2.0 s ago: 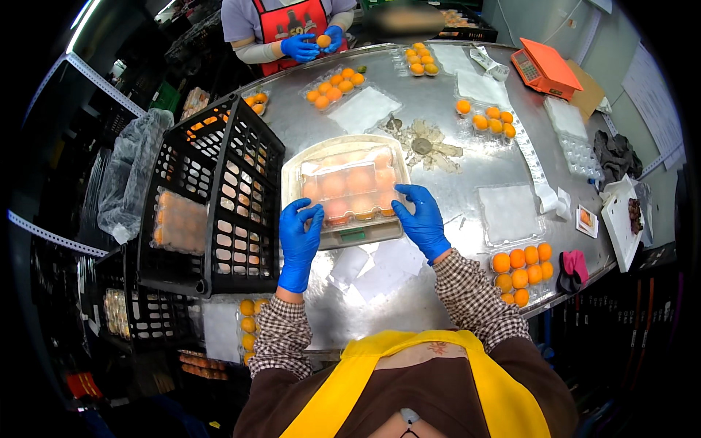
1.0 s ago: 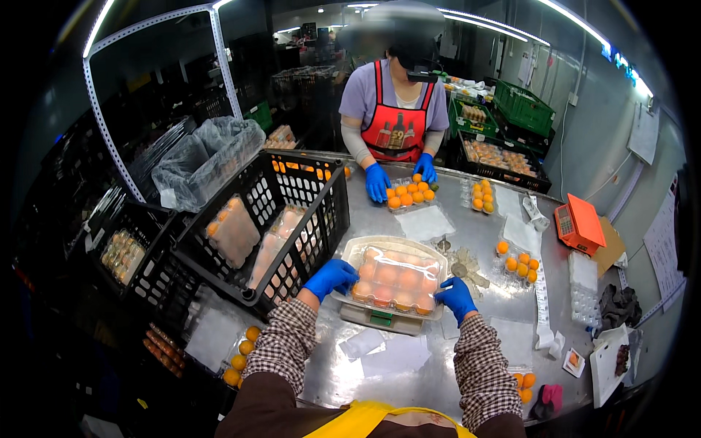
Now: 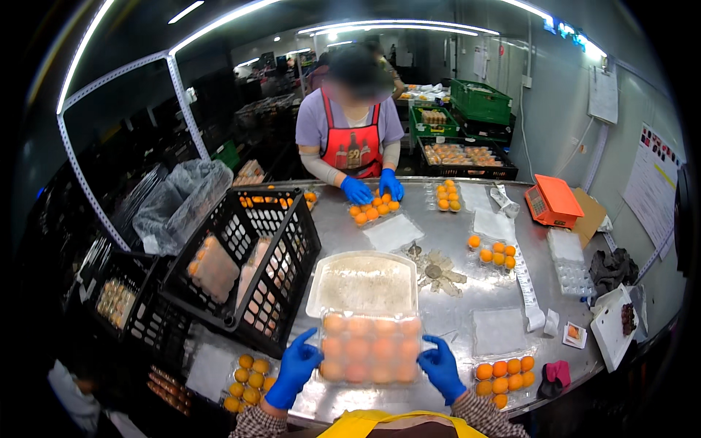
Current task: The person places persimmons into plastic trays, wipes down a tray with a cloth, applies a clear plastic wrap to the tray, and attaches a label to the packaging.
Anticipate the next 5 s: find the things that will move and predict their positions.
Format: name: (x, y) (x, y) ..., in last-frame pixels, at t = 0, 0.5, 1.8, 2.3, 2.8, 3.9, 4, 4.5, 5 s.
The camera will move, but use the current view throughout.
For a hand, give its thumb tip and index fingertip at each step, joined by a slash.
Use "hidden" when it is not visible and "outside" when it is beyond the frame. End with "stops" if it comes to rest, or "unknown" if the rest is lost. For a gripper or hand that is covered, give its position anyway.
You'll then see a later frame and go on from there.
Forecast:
closed clear clamshell of persimmons: (370, 348) (371, 389) (376, 369) (374, 373) (373, 380) (372, 380) (379, 379) stops
pink cloth with black trim: (553, 379) (553, 379) (553, 379) (553, 379) (553, 379) (379, 366) (358, 379) (373, 382) (391, 369)
left hand: (321, 355)/(314, 331) (335, 396)/(326, 382) (355, 392)/(361, 393) (353, 398)/(359, 402) (343, 411)/(351, 413) (331, 391)/(334, 390) (333, 392)/(336, 391) (340, 396)/(341, 397) (342, 391)/(344, 392)
right hand: (418, 358)/(425, 339) (408, 393)/(413, 382) (401, 398)/(403, 401) (395, 401)/(395, 402) (405, 406)/(408, 398) (373, 388)/(362, 378) (355, 406)/(340, 392) (373, 399)/(358, 389) (385, 381)/(378, 366)

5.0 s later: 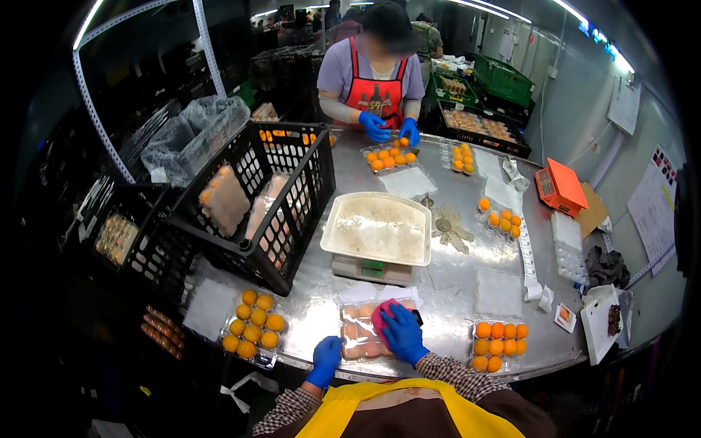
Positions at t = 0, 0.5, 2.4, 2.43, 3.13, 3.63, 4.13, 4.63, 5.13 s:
closed clear clamshell of persimmons: (378, 330) (369, 330) (370, 326) (370, 326) (365, 325) (365, 327) (365, 327) (349, 329) (357, 327)
pink cloth with black trim: (392, 319) (386, 336) (334, 351) (337, 358) (444, 335) stops
persimmon picture label: (565, 316) (565, 316) (565, 316) (565, 316) (565, 316) (565, 316) (565, 316) (559, 322) (564, 331)
left hand: (338, 341)/(340, 343) (331, 343)/(334, 345) (327, 343)/(329, 341) (327, 343)/(329, 341) (377, 303)/(400, 307) (334, 297)/(359, 289) (333, 297)/(352, 292) (298, 299)/(312, 297) (323, 294)/(332, 296)
right hand: (383, 332)/(379, 314) (375, 341)/(370, 334) (331, 355)/(318, 347) (336, 360)/(321, 352) (463, 323)/(461, 311) (537, 322)/(539, 316) (512, 294)/(512, 288) (562, 324)/(569, 328) (572, 336)/(576, 339)

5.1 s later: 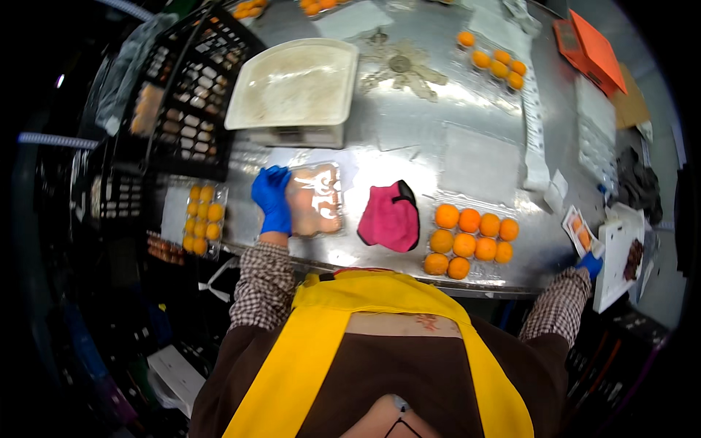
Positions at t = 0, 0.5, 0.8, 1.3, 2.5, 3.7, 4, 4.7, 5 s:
persimmon picture label: (580, 233) (493, 187) (298, 242) (280, 272) (279, 269) (280, 205) (282, 205) (289, 205) (292, 204)
left hand: (261, 169)/(272, 169) (251, 174)/(247, 166) (302, 204)/(303, 178) (285, 224)/(279, 219) (283, 240)/(280, 236) (320, 252)/(303, 210) (321, 250)/(302, 208) (320, 246)/(302, 209) (329, 243)/(305, 202)
right hand: (589, 244)/(593, 249) (524, 202)/(529, 181) (340, 215)/(331, 186) (291, 235)/(284, 215) (302, 253)/(297, 248) (318, 196)/(319, 187) (317, 197)/(318, 188) (320, 199)/(321, 188) (355, 196)/(361, 179)

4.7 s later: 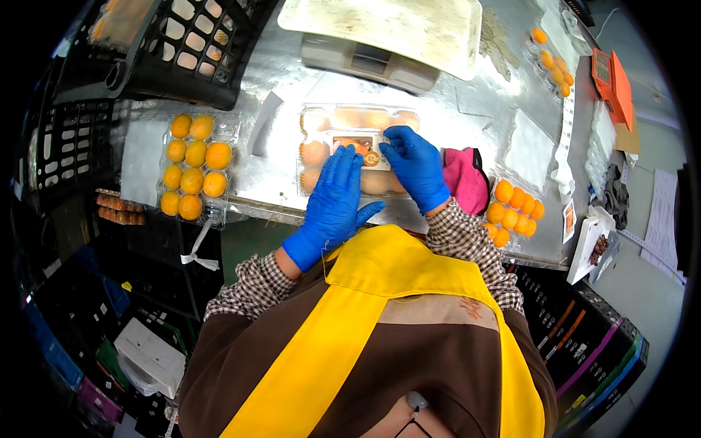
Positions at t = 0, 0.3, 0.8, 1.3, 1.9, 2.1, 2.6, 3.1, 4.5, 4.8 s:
small white barcode sticker: hidden hidden hidden hidden hidden hidden (563, 138) (565, 142) (387, 178) (387, 177)
long white strip of barcode stickers: (566, 126) (566, 126) (566, 126) (566, 126) (576, 119) (582, 115) (585, 116) (585, 120) (578, 146) (578, 146)
left hand: (376, 203)/(360, 155) (386, 200)/(368, 147) (357, 172)/(332, 125) (331, 146)/(297, 111) (536, 113)/(562, 109) (559, 117)/(578, 124) (561, 135)/(576, 137) (558, 132)/(566, 135) (374, 229)/(377, 209) (373, 224)/(381, 201)
right hand: (382, 146)/(387, 133) (425, 150)/(436, 134) (510, 178)/(515, 172) (564, 172)/(570, 174) (565, 138)/(571, 127) (566, 139)/(572, 127) (562, 145)/(568, 137) (573, 152)/(579, 149) (397, 174)/(400, 169) (397, 171)/(399, 165)

